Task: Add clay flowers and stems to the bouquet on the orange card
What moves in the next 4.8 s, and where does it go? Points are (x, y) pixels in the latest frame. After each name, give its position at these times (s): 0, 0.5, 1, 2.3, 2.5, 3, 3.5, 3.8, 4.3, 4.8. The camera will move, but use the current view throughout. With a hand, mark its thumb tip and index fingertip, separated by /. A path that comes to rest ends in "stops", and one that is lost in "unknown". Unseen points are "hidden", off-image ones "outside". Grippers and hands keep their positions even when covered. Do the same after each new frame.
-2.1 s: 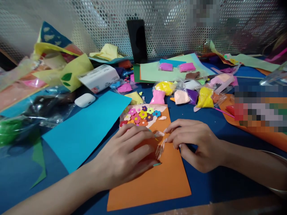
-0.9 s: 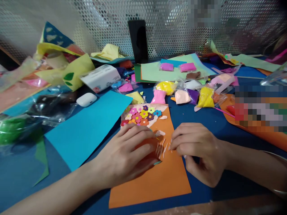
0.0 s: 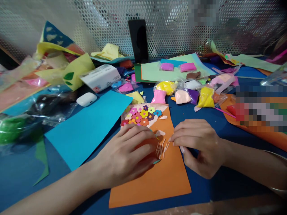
left hand: (154, 152)/(156, 150) (154, 152)/(158, 149) (155, 153)/(158, 150) (155, 153)/(156, 151) (154, 153)/(156, 150) (149, 154)/(157, 150) (152, 151)/(157, 148) (153, 148)/(157, 146) (156, 156)/(161, 143) (154, 159)/(160, 146)
right hand: (182, 148)/(175, 153) (179, 147)/(171, 152) (182, 145)/(172, 150) (175, 148)/(172, 154) (176, 149)/(172, 154) (177, 155)/(170, 158) (176, 154)/(173, 158) stops

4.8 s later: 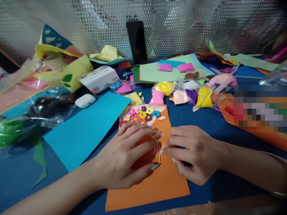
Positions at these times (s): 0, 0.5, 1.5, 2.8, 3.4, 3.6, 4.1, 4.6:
left hand: (152, 161)/(158, 147) (150, 158)/(156, 148) (151, 155)/(157, 153) (154, 157)/(157, 154) (150, 157)/(156, 156) stops
right hand: (174, 154)/(170, 159) (174, 156)/(170, 158) (174, 155)/(168, 157) (174, 155)/(170, 159) (174, 142)/(172, 147) (173, 144)/(170, 150) (174, 143)/(172, 147) (172, 146)/(170, 152)

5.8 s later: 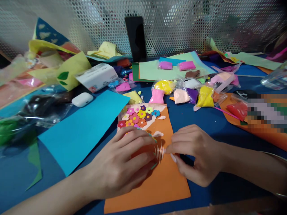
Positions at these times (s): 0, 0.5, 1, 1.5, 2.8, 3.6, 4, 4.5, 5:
right hand: (175, 154)/(171, 160) (175, 154)/(173, 160) (179, 166)/(178, 172) (179, 168)/(179, 175) (175, 161)/(177, 169) (174, 159)/(177, 168) (174, 155)/(172, 162) (173, 153)/(174, 161) (174, 154)/(170, 160)

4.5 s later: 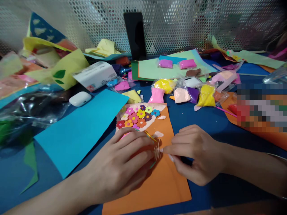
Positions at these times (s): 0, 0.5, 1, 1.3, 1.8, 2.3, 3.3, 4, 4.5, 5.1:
thin yellow clay strip: (152, 137) (151, 137) (151, 137) (149, 138) (150, 139) (151, 139) (152, 143) hidden hidden hidden
left hand: (149, 159)/(156, 155) (153, 162)/(160, 154) (148, 162)/(158, 143) (148, 166)/(159, 146) (145, 158)/(155, 145) (147, 161)/(157, 148) (153, 156)/(157, 148) (153, 156)/(161, 141) (155, 159)/(161, 140) (153, 158)/(162, 139)
right hand: (174, 155)/(175, 163) (175, 155)/(171, 162) (176, 159)/(170, 164) (177, 168)/(164, 170) (179, 168)/(180, 174) (176, 164)/(168, 166) (166, 144)/(164, 149) (173, 142)/(165, 146) (173, 142)/(167, 147) (173, 143)/(168, 149)

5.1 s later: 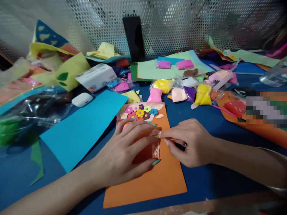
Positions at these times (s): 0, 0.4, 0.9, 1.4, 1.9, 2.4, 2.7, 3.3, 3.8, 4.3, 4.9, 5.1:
left hand: (152, 154)/(159, 136) (150, 155)/(158, 142) (148, 157)/(157, 145) (149, 158)/(158, 144) (151, 155)/(155, 143) (149, 163)/(156, 154) (148, 166)/(155, 162) (148, 168)/(157, 161) (147, 155)/(155, 151) (148, 151)/(157, 146) (148, 158)/(158, 152) (148, 154)/(157, 151)
right hand: (170, 139)/(166, 145) (170, 147)/(168, 152) (169, 152)/(170, 159) (169, 152)/(167, 158) (170, 153)/(169, 159) (170, 153)/(163, 157) (170, 154)/(166, 159) (169, 154)/(166, 159) (167, 152)/(164, 157) (172, 148)/(165, 150) (171, 146)/(167, 151) (171, 146)/(167, 151)

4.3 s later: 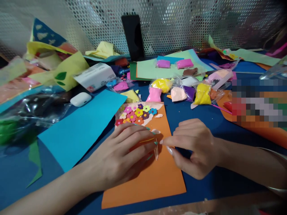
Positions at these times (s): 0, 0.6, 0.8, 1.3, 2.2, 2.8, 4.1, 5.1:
bunch of thin pale pink clay stems: (156, 151) (153, 151) (152, 152) (149, 153) stops
left hand: (147, 151)/(156, 146) (146, 158)/(157, 152) (147, 154)/(156, 150) (141, 159)/(150, 157) (147, 157)/(152, 142) (142, 153)/(153, 139) (134, 141)/(148, 125) (134, 136)/(147, 125)
right hand: (171, 148)/(164, 150) (170, 146)/(166, 151) (170, 146)/(165, 151) (169, 145)/(166, 150) (169, 145)/(168, 152) (170, 145)/(166, 147) (161, 164)/(156, 150) (165, 158)/(150, 153)

